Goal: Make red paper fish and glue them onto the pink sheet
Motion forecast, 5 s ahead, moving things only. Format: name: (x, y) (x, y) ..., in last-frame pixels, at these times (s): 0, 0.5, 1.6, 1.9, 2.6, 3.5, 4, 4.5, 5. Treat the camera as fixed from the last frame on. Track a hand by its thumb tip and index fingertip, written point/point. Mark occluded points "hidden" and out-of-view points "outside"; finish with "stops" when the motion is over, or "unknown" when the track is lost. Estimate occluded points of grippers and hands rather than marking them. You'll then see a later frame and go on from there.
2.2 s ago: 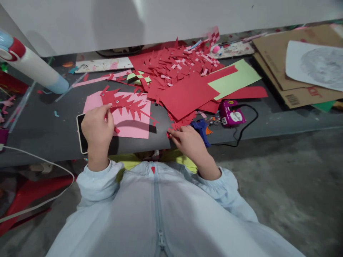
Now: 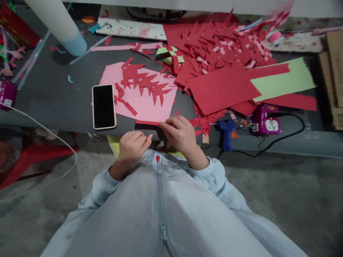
long red paper strip: (162, 124) (156, 119) (154, 112) (156, 115) (160, 117) (144, 117) (151, 117) (159, 119) (161, 122)
left hand: (151, 136)/(148, 142) (154, 116)/(155, 117) (159, 115)/(155, 119) (159, 117)/(157, 119) (162, 116)/(162, 114) (150, 111)/(145, 110) (156, 112)/(152, 107) (158, 114)/(152, 109) (144, 125)/(147, 124)
right hand: (163, 126)/(157, 124) (161, 127)/(155, 122) (165, 116)/(164, 116) (166, 117)/(165, 117) (168, 115)/(168, 117) (168, 132)/(175, 136) (172, 121)/(175, 124) (168, 119)/(164, 122) (169, 122)/(165, 123)

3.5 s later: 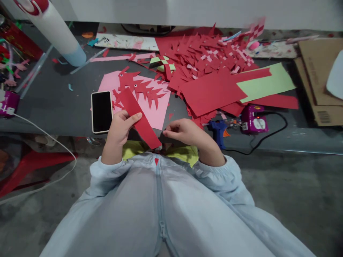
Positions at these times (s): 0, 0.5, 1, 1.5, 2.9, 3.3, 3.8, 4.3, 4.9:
long red paper strip: (140, 119) (147, 120) (155, 121) (157, 124) (158, 124) (157, 124) (156, 124) (155, 124) (150, 124)
left hand: (144, 113)/(141, 113) (151, 114)/(147, 111) (153, 116)/(148, 113) (141, 128)/(144, 126) (152, 139)/(156, 130) (152, 139)/(157, 129) (152, 138)/(154, 127) (151, 138)/(153, 126) (148, 138)/(152, 127)
right hand: (164, 133)/(170, 137) (167, 123)/(170, 126) (163, 122)/(159, 124) (164, 124)/(161, 125) (156, 124)/(158, 126) (156, 123)/(158, 125) (155, 123)/(158, 123) (155, 122)/(158, 122) (153, 121)/(153, 123)

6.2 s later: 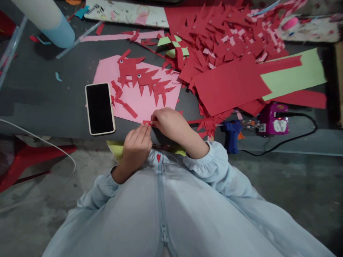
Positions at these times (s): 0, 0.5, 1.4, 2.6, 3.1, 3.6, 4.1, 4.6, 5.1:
long red paper strip: (152, 123) (152, 123) (151, 124) (150, 123) (167, 125) (168, 125) (167, 125) (164, 126) (162, 126)
left hand: (148, 138)/(152, 127) (147, 138)/(151, 128) (147, 138)/(150, 129) (147, 139)/(151, 128) (150, 136)/(151, 127) (150, 136)/(151, 125) (152, 143)/(155, 129) (154, 142)/(156, 130) (156, 143)/(156, 131)
right hand: (153, 120)/(154, 120) (151, 121)/(153, 121) (152, 120)/(153, 122) (152, 120)/(153, 122) (169, 123)/(174, 125) (169, 125)/(172, 126) (170, 124)/(173, 125) (166, 123)/(168, 125) (166, 123)/(168, 124)

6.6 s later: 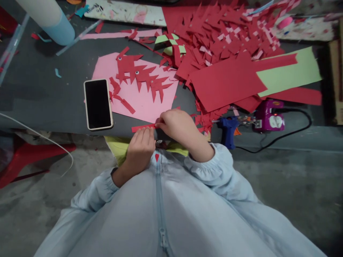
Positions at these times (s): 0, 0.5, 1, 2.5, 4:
long red paper strip: (155, 126) (165, 125) (165, 124) (159, 124) (159, 124)
left hand: (152, 140)/(152, 129) (152, 139)/(153, 127) (156, 141)/(156, 127) (156, 136)/(155, 124) (168, 141)/(172, 124)
right hand: (160, 123)/(161, 124) (170, 122)/(174, 123) (170, 121)/(173, 122) (169, 122)/(174, 124) (180, 121)/(183, 124)

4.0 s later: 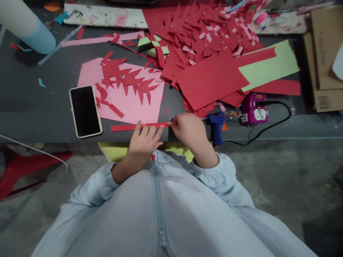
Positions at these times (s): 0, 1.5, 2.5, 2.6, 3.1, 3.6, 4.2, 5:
long red paper strip: (150, 126) (152, 126) (150, 128) (150, 127) (147, 125) (157, 126) (161, 129) (156, 127)
left hand: (159, 142)/(163, 126) (147, 140)/(141, 129) (122, 140)/(117, 134) (122, 140)/(116, 134) (121, 132)/(119, 132) (151, 121)/(148, 108) (158, 124)/(153, 118) (146, 121)/(147, 127)
right hand: (169, 123)/(174, 125) (170, 130)/(167, 132) (163, 126)/(160, 125) (156, 128)/(154, 124) (153, 128)/(155, 130) (159, 132)/(166, 130) (157, 131)/(159, 127) (160, 123)/(149, 121)

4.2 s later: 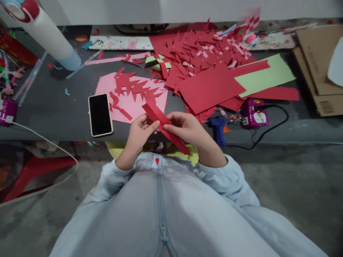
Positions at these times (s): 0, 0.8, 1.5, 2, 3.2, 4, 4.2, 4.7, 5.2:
long red paper strip: (165, 127) (161, 126) (157, 126) (156, 128) (159, 130) (157, 131) (157, 130) (158, 132) (152, 130)
left hand: (163, 121)/(158, 118) (152, 119)/(153, 126) (148, 119)/(148, 118) (143, 124)/(146, 121) (139, 117)/(142, 119) (153, 120)/(152, 124) (154, 120)/(152, 123) (158, 125)/(155, 127) (141, 115)/(137, 117)
right hand: (162, 128)/(163, 126) (164, 122)/(154, 121) (160, 124)/(156, 117) (156, 132)/(153, 127) (159, 132)/(160, 137) (156, 128)/(155, 130) (156, 128)/(155, 131) (153, 127)/(156, 131) (153, 136)/(153, 129)

